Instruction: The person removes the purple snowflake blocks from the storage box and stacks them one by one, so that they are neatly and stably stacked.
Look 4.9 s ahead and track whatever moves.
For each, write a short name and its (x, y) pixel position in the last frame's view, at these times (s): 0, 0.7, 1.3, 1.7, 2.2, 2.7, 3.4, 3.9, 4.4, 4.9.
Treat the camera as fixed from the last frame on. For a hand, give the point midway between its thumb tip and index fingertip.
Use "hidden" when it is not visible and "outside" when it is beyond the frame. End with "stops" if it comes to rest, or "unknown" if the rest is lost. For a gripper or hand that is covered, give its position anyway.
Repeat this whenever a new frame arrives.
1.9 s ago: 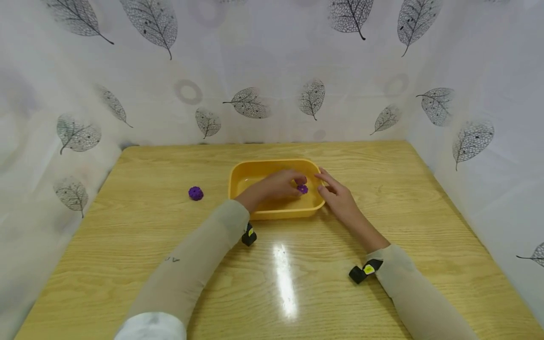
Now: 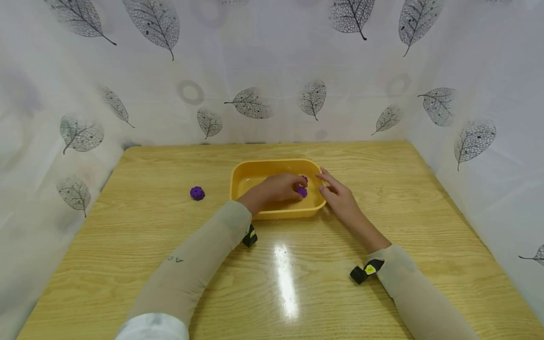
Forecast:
purple snowflake block: (302, 192) (302, 191) (304, 189) (298, 179) (279, 178) (258, 177) (206, 178) (196, 185) (196, 190) (196, 190)
left hand: (306, 193) (304, 193) (306, 191) (299, 181) (280, 180) (259, 179) (206, 178) (196, 186) (195, 189) (195, 190)

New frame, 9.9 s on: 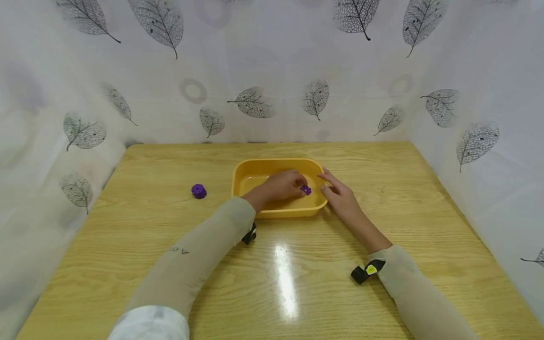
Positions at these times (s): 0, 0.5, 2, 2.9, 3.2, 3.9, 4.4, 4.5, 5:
purple snowflake block: (306, 190) (306, 190) (306, 189) (298, 174) (282, 169) (247, 163) (216, 167) (210, 168) (194, 180)
left hand: (306, 191) (307, 191) (306, 191) (299, 176) (283, 171) (247, 165) (216, 167) (210, 168) (194, 179)

